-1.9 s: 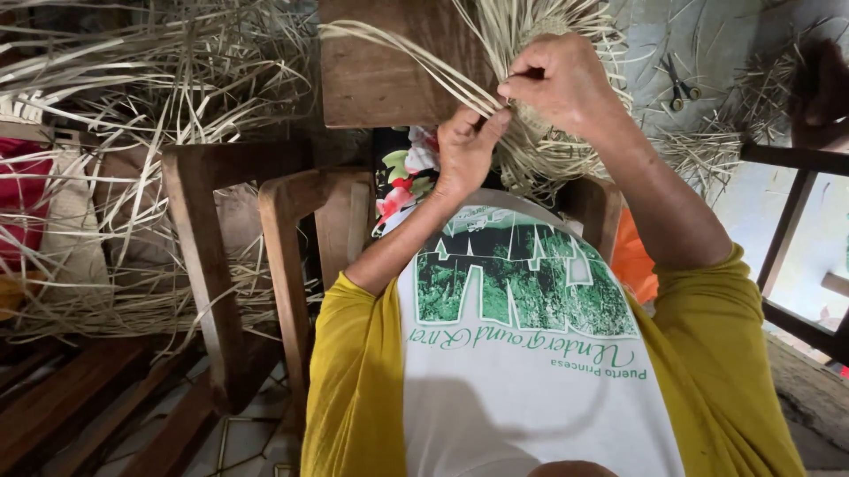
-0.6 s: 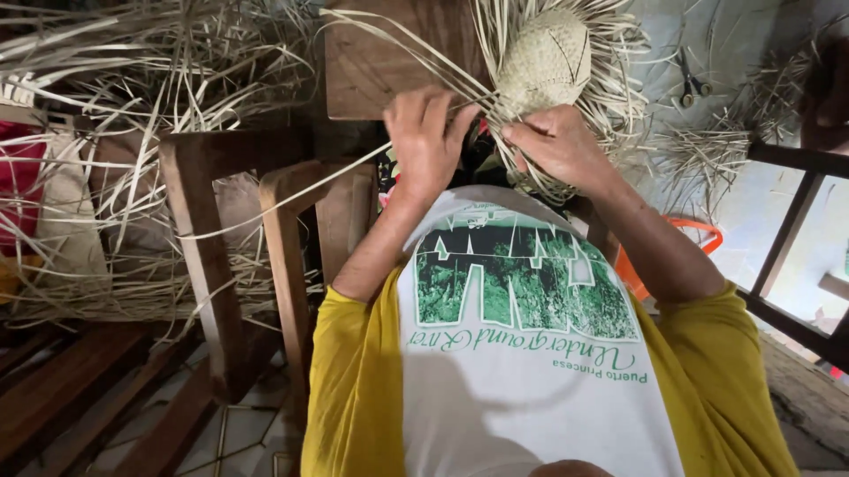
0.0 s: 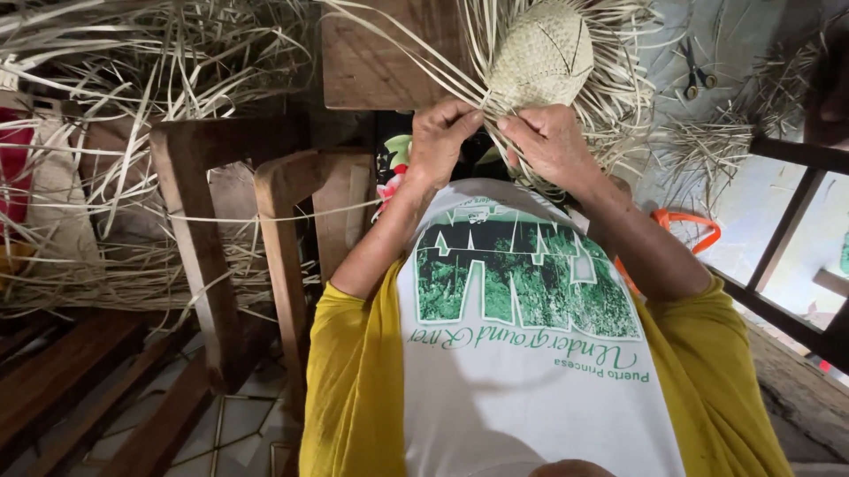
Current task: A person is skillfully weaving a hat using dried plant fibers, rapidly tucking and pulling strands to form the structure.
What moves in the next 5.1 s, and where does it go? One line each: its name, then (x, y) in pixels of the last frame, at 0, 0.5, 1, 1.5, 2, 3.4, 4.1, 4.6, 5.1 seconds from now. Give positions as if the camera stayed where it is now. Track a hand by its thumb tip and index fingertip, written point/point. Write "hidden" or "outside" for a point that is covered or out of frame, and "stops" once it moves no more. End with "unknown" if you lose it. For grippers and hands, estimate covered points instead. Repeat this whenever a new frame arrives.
left hand: (482, 112)/(483, 113) (488, 113)/(488, 122) (493, 114)/(493, 115) (499, 113)/(492, 121) (491, 106)/(483, 111) (487, 103)/(492, 109) (502, 105)/(496, 108) (490, 93)/(497, 97) (502, 95)/(494, 101)
right hand: (495, 120)/(508, 158) (508, 132)/(525, 154) (510, 125)/(492, 103) (489, 109)/(490, 100) (485, 96)/(489, 104) (485, 98)/(489, 90) (496, 84)/(490, 86) (490, 99)/(495, 94) (475, 73)/(480, 75)

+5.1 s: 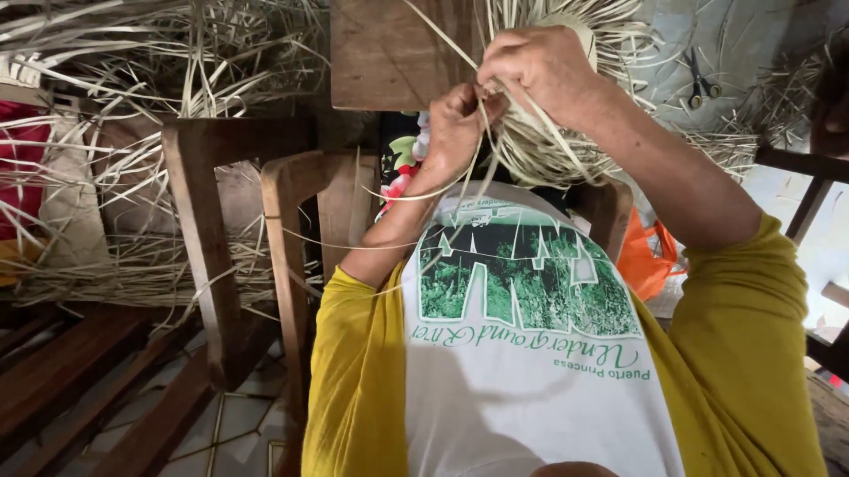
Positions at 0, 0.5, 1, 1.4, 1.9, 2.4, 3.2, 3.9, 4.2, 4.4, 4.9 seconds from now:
partly woven straw hat: (552, 64) (555, 64) (553, 65) (554, 67) (550, 66) (552, 70) (541, 76) (540, 80) (542, 76) (544, 79) (564, 68)
left hand: (503, 99)/(496, 105) (499, 94)/(501, 93) (511, 105)/(508, 100) (511, 106)/(510, 109) (494, 92)/(491, 93) (492, 96)/(491, 95) (489, 94)/(483, 115) (367, 33)/(366, 35) (412, 69)/(458, 95) (486, 93)/(482, 106) (525, 117)/(524, 105)
right hand: (477, 78)/(482, 80) (509, 108)/(501, 95) (486, 73)/(488, 78) (496, 89)/(498, 87) (474, 184)/(472, 94) (488, 90)/(479, 44) unknown

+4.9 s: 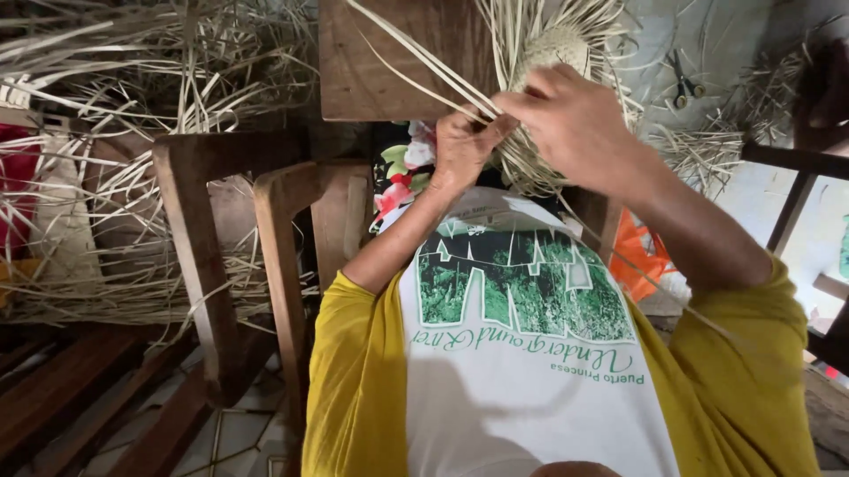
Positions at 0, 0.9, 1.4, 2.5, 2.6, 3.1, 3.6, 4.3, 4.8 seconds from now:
left hand: (514, 121)/(513, 110) (534, 115)/(529, 96) (517, 106)/(507, 110) (485, 106)/(464, 116) (487, 108)/(485, 119) (491, 124)/(494, 122) (496, 122)/(498, 124) (500, 118)/(498, 116) (489, 113)/(490, 109)
right hand: (527, 104)/(511, 110) (526, 92)/(541, 103) (447, 194)/(436, 192) (515, 130)/(524, 151) (513, 129)/(530, 153) (507, 128)/(521, 153) (531, 105)/(526, 73) (558, 125)/(565, 66) (476, 112)/(487, 109)

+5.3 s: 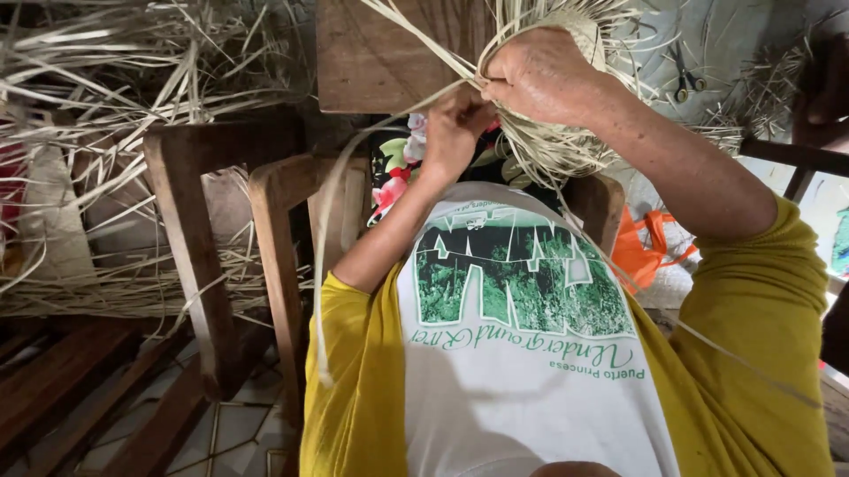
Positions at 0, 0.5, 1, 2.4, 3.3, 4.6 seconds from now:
left hand: (493, 106)/(491, 118) (489, 106)/(492, 105) (498, 98)/(497, 104) (496, 95)/(505, 98) (498, 102)/(497, 104) (495, 98)/(493, 104)
right hand: (482, 95)/(523, 94) (500, 109)/(503, 98) (491, 88)/(526, 96) (491, 87)/(498, 82) (493, 88)/(498, 83) (503, 64)/(509, 75)

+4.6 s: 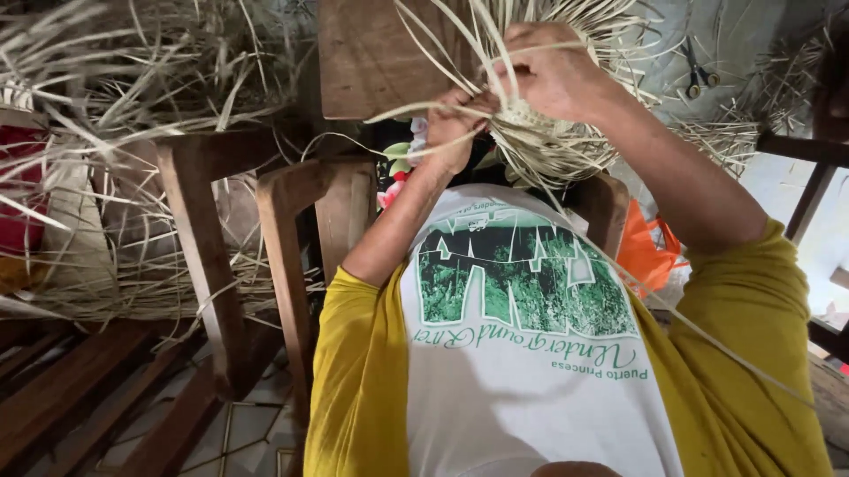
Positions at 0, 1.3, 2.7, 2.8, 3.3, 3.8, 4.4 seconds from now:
partly woven straw hat: (547, 77) (546, 83) (555, 84) (555, 83) (505, 32) (513, 42) (543, 32)
left hand: (492, 102)/(490, 108) (497, 96)/(476, 122) (470, 97)/(484, 115) (503, 103)/(496, 118) (477, 100)/(471, 100) (481, 96)/(477, 83) (516, 88)/(506, 85)
right hand: (498, 68)/(504, 79) (607, 51)/outside (533, 145)/(549, 166) (526, 151)/(539, 162) (484, 120)/(491, 128) (503, 135)/(504, 139) (517, 79)/(525, 70)

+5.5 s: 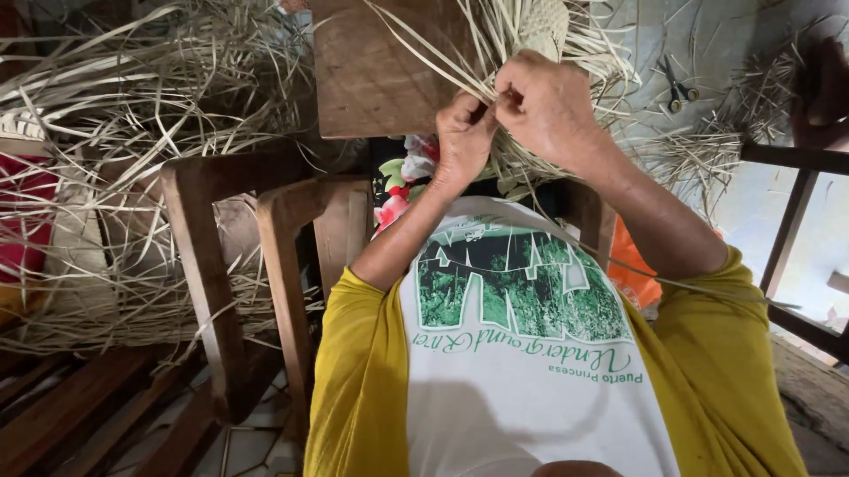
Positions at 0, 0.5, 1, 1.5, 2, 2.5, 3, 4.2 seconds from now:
partly woven straw hat: (533, 50) (526, 61) (534, 57) (527, 53) (521, 58) stops
left hand: (502, 103)/(486, 123) (501, 105)/(490, 90) (503, 108)/(494, 96) (479, 107)/(463, 96) (471, 114)/(473, 111) (473, 108)/(475, 105) (473, 108)/(475, 112) (476, 104)/(470, 105)
right hand: (500, 89)/(504, 95) (440, 214)/(412, 200) (509, 123)/(529, 148) (496, 123)/(520, 145) (492, 124)/(506, 144) (499, 144)/(491, 114) (535, 105)/(580, 16) (464, 89)/(468, 97)

